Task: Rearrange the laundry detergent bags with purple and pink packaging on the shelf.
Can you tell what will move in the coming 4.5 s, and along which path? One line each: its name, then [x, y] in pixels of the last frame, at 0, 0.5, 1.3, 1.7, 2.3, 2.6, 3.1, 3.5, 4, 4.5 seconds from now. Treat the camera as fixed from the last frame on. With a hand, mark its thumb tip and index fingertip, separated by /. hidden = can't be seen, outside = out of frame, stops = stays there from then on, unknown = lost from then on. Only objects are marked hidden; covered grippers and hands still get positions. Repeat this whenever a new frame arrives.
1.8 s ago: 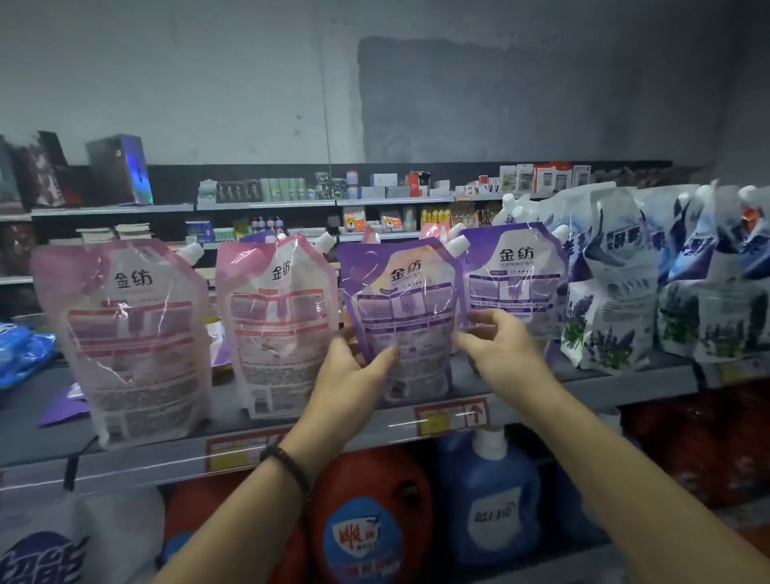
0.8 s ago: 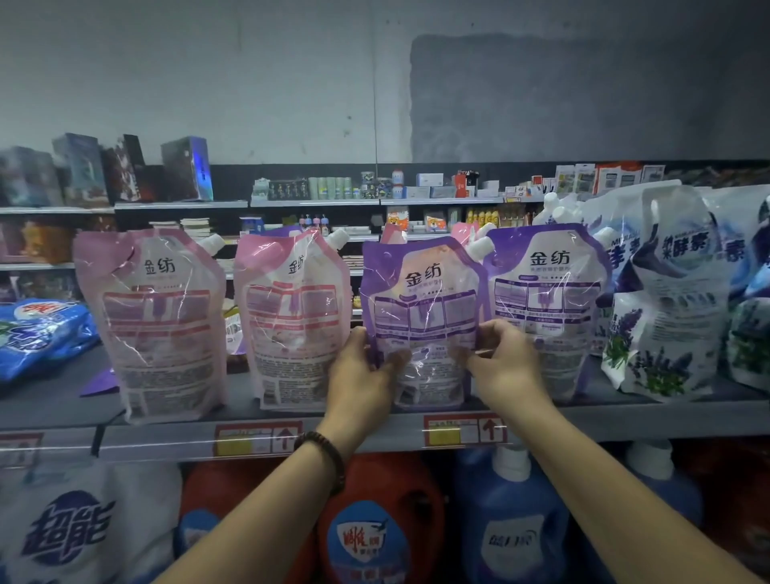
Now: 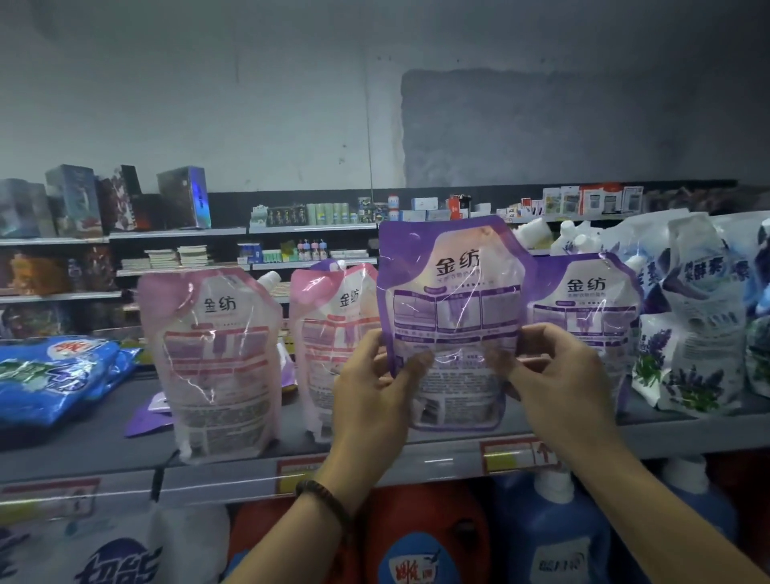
purple detergent pouch: [454, 323] [314, 321] [100, 356] [111, 363] [118, 367] [125, 365] [110, 379] stops
left hand: [427, 350]/[417, 347] [253, 367]/[248, 356] [9, 399]/[8, 387] [33, 397]/[30, 389] [49, 396]/[50, 388] [54, 398]/[57, 392] [48, 408]/[6, 396] [181, 412]/[157, 368] [208, 411]/[182, 394] [218, 417]/[186, 397]
right hand: [484, 349]/[500, 347] [303, 361]/[341, 358] [70, 388]/[92, 388] [91, 386]/[106, 382] [92, 384]/[119, 372] [112, 386]/[132, 373] [171, 400]/[179, 397] [224, 385]/[246, 361] [234, 387]/[268, 359] [227, 396]/[265, 374]

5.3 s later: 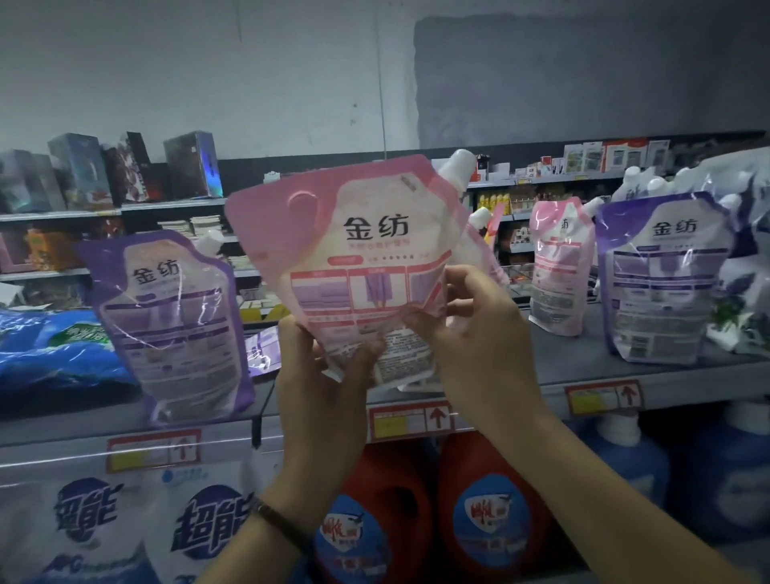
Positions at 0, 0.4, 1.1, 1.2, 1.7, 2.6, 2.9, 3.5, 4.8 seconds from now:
pink detergent pouch: [361, 275] [491, 261] [568, 276] [564, 282] stops
purple detergent pouch: [662, 279] [662, 279] [662, 279] [662, 279] [662, 279] [662, 279] [662, 279] [662, 279] [675, 272]
left hand: [379, 338]/[339, 320] [495, 324]/[464, 302] [560, 323]/[538, 305] [557, 325]/[537, 306] [553, 325]/[531, 302] [569, 333]/[518, 299] [601, 347]/[544, 290] [737, 333]/[650, 283] [673, 300]/[653, 284]
right hand: [398, 308]/[423, 280] [524, 298]/[539, 279] [589, 298]/[607, 282] [586, 301]/[612, 284] [581, 303]/[593, 296] [597, 304]/[599, 294] [642, 305]/[652, 290] [711, 299]/[740, 274] [724, 286]/[745, 283]

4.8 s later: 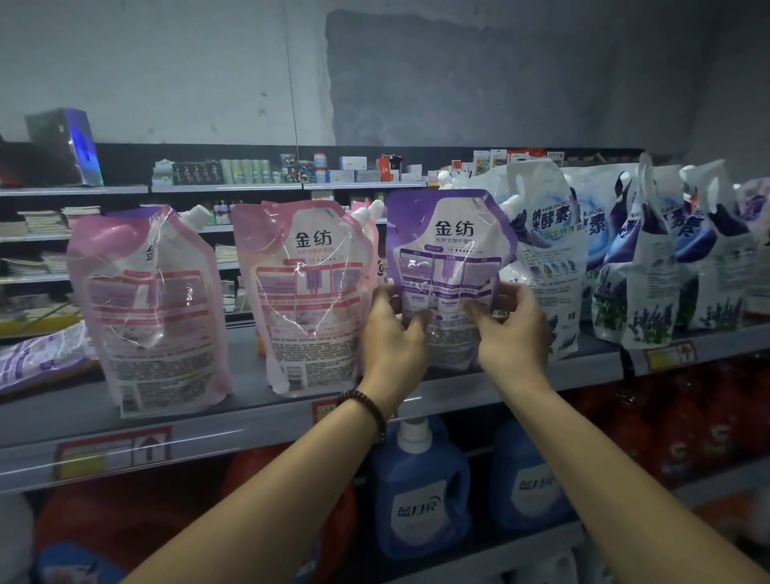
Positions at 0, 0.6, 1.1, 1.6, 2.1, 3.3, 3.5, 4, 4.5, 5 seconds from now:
purple detergent pouch: [446, 278] [424, 248] [272, 255] [68, 276] outside outside stops
left hand: [426, 307]/[411, 291] [394, 281]/[367, 257] [238, 292]/[211, 272] [26, 320]/outside outside outside outside [75, 377]/[37, 315] [141, 369]/[87, 308] [152, 370]/[106, 342]
right hand: [466, 294]/[487, 290] [444, 271]/[469, 275] [313, 276]/[336, 279] [119, 296]/[146, 298] outside/[21, 319] outside/[27, 303] [14, 332]/[34, 309] [125, 318]/[163, 281] [148, 332]/[220, 273] [155, 333]/[222, 271]

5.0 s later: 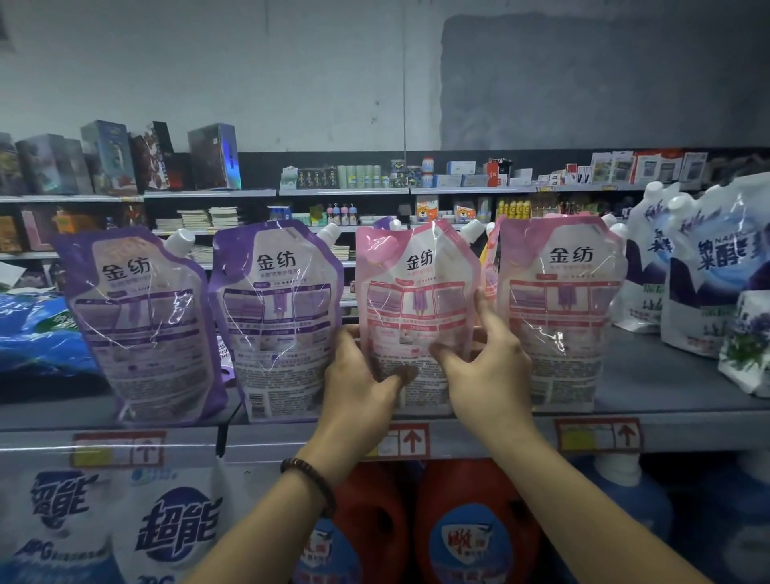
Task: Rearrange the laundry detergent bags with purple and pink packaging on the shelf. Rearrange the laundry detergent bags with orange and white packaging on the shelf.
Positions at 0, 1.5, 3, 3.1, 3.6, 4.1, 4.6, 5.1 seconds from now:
pink detergent pouch: [417, 314] [651, 291] [663, 310] [664, 310] [656, 308] [656, 308] [656, 308] hidden
left hand: [413, 369]/[376, 339] [674, 345]/[614, 311] [705, 364]/[659, 320] [714, 368]/[664, 318] [726, 378]/[702, 347] outside outside outside
right hand: [430, 337]/[484, 282] [691, 316]/[748, 256] [715, 336]/[738, 294] [719, 338]/[739, 299] outside outside outside outside

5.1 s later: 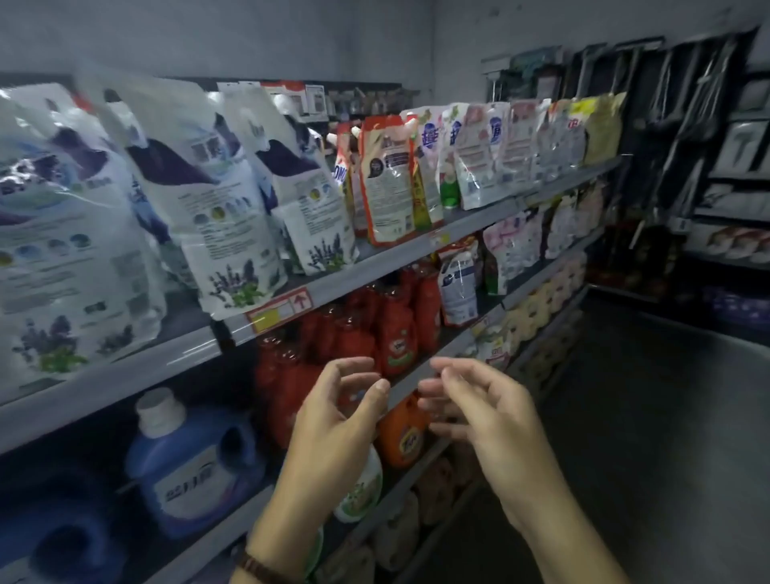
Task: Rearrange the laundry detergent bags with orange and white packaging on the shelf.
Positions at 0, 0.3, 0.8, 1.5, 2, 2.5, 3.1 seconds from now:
orange and white detergent pouch: [457, 284] [457, 284] [457, 284] [457, 284] [459, 286] [452, 298] [451, 299]
left hand: [382, 377]/[377, 363] [437, 318]/[433, 309] [481, 287]/[478, 282] [502, 269]/[497, 265] [471, 266]/[468, 265] [459, 267]/[440, 259] [450, 266]/[448, 272]
right hand: [449, 367]/[434, 360] [493, 318]/[479, 315] [531, 287]/[520, 285] [539, 262]/[532, 264] [510, 258]/[504, 259] [497, 251]/[492, 254] [495, 262]/[491, 264]

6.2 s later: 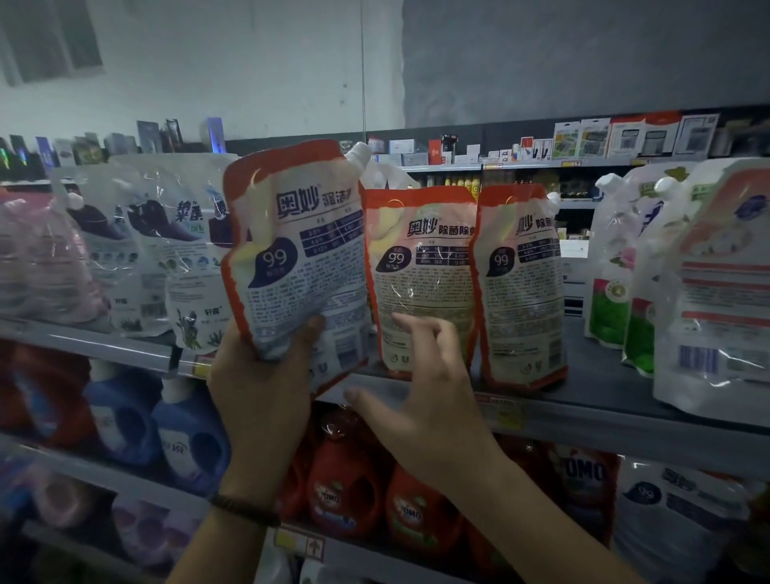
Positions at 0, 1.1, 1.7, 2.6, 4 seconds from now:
orange and white detergent pouch: [301, 267] [380, 280] stops
orange and white detergent pouch: [521, 289] [521, 289] [521, 289] [527, 287] [654, 363]
left hand: [316, 316]/[290, 297] [386, 302]/[361, 298] [399, 308]/[354, 295] [510, 320]/[485, 288] [568, 398]/[580, 393]
right hand: [346, 391]/[388, 316] [409, 373]/[439, 309] [428, 380]/[444, 337] [563, 293]/[566, 269] [712, 437]/[711, 375]

